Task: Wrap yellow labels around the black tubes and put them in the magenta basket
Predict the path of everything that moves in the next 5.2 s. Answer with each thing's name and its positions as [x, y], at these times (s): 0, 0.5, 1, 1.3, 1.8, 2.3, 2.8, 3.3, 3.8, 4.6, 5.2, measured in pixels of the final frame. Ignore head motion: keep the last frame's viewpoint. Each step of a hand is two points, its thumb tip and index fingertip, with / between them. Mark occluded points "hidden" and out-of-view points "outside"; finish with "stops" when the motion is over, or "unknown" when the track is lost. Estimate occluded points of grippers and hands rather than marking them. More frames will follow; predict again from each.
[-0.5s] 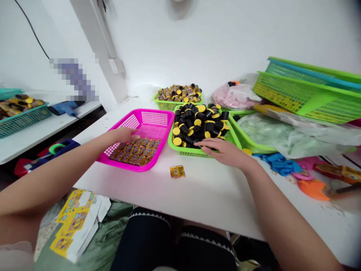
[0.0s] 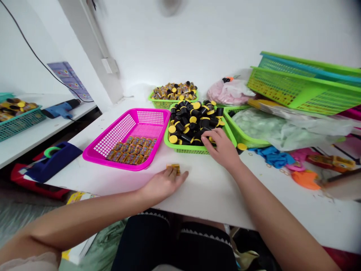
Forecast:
black tube with yellow cap: [209, 139] [212, 132] [209, 147] [204, 152] [203, 152] [194, 156] [187, 153] [191, 156] [131, 132] hidden hidden
yellow printed label: [174, 169] [183, 171] [196, 158] [197, 163] [193, 159] [189, 158] [185, 154] [191, 158] [129, 133] hidden hidden
left hand: [174, 178]/[185, 173] [184, 172]/[194, 166] [194, 160]/[197, 146] [193, 159]/[199, 158] [191, 155]/[197, 150] [197, 165]/[187, 130] [195, 159]/[175, 128] [196, 166]/[192, 132] [137, 138]/[136, 133] [139, 136]/[140, 135] [173, 180]/[184, 176]
right hand: [203, 137]/[201, 137] [210, 137]/[215, 128] [215, 141]/[210, 138] [210, 148]/[205, 144] [207, 148]/[204, 145] [198, 162]/[196, 149] [187, 169]/[187, 152] [190, 166]/[189, 154] [209, 135]/[210, 131] unknown

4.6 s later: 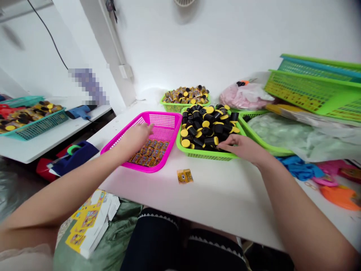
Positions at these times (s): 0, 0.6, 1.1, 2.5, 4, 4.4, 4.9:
black tube with yellow cap: hidden [226, 135] [234, 135] [206, 159] [166, 135] [170, 131] [168, 139]
yellow printed label: [184, 176] [185, 176] [207, 166] [205, 163] [166, 137] [170, 133] [167, 139]
left hand: [151, 139]/[152, 138] [185, 186]/[196, 182] [216, 170]/[212, 167] [210, 169]/[198, 138] [170, 136]/[167, 135] [174, 138]/[174, 138] [183, 231]/[193, 218]

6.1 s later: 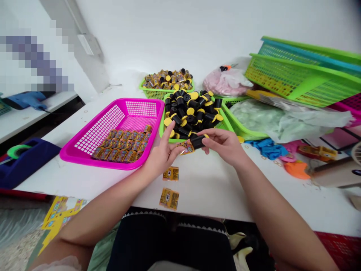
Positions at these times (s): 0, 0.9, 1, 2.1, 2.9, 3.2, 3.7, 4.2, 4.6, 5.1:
black tube with yellow cap: [197, 142] [189, 149] [188, 148] [185, 150] [183, 151] [179, 150] [180, 149] [181, 149] [181, 150] [176, 150]
yellow printed label: [187, 148] [175, 153] [175, 153] [179, 153] [181, 154] [177, 154] [179, 152] [180, 152] [179, 152] [177, 153]
left hand: [185, 148]/[175, 122] [191, 165]/[184, 146] [190, 164]/[184, 146] [193, 163]/[173, 123] [193, 161]/[182, 128] [189, 155]/[178, 139] [190, 158]/[180, 137] [188, 156]/[184, 140] [186, 155]/[186, 139] [189, 154]/[177, 134]
right hand: [201, 141]/[198, 136] [190, 146]/[185, 141] [189, 148]/[186, 141] [187, 148]/[193, 153] [181, 160]/[181, 142] [181, 160]/[178, 143] [185, 162]/[180, 143] [189, 151]/[183, 143] [184, 156]/[185, 147] [180, 160]/[176, 145]

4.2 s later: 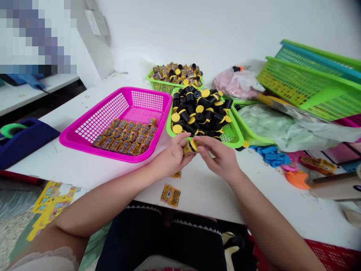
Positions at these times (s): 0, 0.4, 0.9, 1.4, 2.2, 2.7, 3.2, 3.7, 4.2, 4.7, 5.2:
black tube with yellow cap: [190, 147] [189, 148] [187, 147] [185, 150] [158, 130] [143, 115] [147, 118] [152, 122] stops
black tube with yellow cap: hidden hidden hidden hidden hidden hidden [223, 126] [222, 124] [231, 121] [223, 137] [207, 145]
yellow printed label: [187, 149] [187, 149] [185, 151] [183, 153] [156, 136] hidden hidden hidden hidden hidden hidden
yellow printed label: [170, 195] [170, 195] [170, 195] [170, 195] [170, 195] [170, 195] [170, 195] [170, 207] [195, 145] [201, 148] [197, 147]
left hand: [195, 155]/[194, 138] [192, 153]/[195, 137] [199, 152]/[186, 131] unknown
right hand: [197, 150]/[192, 141] [192, 154]/[194, 145] [187, 158]/[187, 142] [185, 162]/[182, 152] [211, 131]/[210, 127] [213, 132]/[208, 139] [217, 128]/[223, 125] [218, 127]/[219, 118] [227, 125]/[235, 117] [233, 134]/[224, 131] [211, 157]/[211, 141]

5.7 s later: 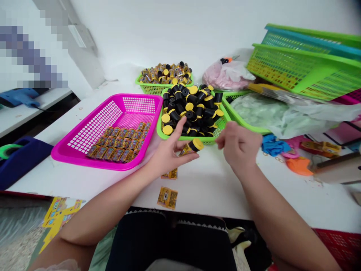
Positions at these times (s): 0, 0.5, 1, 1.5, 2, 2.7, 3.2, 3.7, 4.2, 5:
black tube with yellow cap: [192, 147] [182, 142] [184, 148] [185, 156] [185, 166] [125, 110] [134, 122] hidden hidden hidden
black tube with yellow cap: hidden hidden hidden hidden hidden [168, 129] [191, 122] [204, 129] [204, 131] [217, 133]
yellow printed label: [188, 149] [181, 145] [182, 151] [184, 159] [183, 168] [123, 108] hidden hidden hidden hidden
yellow printed label: [167, 197] [167, 197] [167, 197] [167, 197] [167, 197] [167, 197] [167, 197] [168, 195] [165, 169] [195, 147]
left hand: [197, 156]/[183, 117] [197, 147]/[169, 112] [198, 155]/[171, 110] [196, 171]/[184, 116] [192, 181]/[182, 117] [135, 122]/[131, 116] [136, 125]/[138, 123] [166, 222]/[174, 206] [165, 178]/[173, 177] [194, 145]/[192, 153]
right hand: [216, 130]/[212, 143] [186, 155]/[183, 138] [184, 163]/[179, 151] [187, 171]/[184, 164] [189, 178]/[185, 171] [161, 132]/[164, 127] [192, 125]/[190, 118] [206, 133]/[205, 123] [205, 136]/[202, 128] [225, 133]/[219, 123]

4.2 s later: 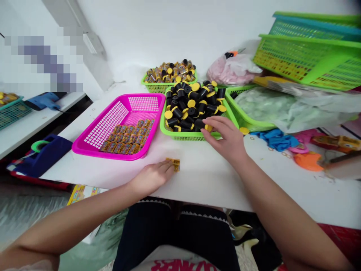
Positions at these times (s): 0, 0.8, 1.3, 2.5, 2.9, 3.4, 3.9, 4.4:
black tube with yellow cap: [204, 125] [214, 126] [194, 141] [186, 144] [187, 145] [185, 157] [129, 109] hidden
black tube with yellow cap: hidden hidden hidden hidden hidden hidden [169, 116] [195, 113]
yellow printed label: [169, 163] [196, 141] [189, 143] [185, 148] [187, 148] [185, 159] hidden hidden
left hand: [168, 169]/[175, 170] [193, 139]/[193, 147] [194, 148]/[196, 126] [193, 148]/[165, 109] [193, 156]/[172, 109] [189, 169]/[193, 125] [137, 110]/[136, 113] [140, 114]/[137, 111]
right hand: [205, 130]/[202, 123] [222, 126]/[217, 117] [199, 147]/[196, 131] [188, 153]/[184, 142] [187, 155]/[185, 144] [187, 175]/[186, 157] [168, 117]/[166, 115] [197, 116]/[195, 107]

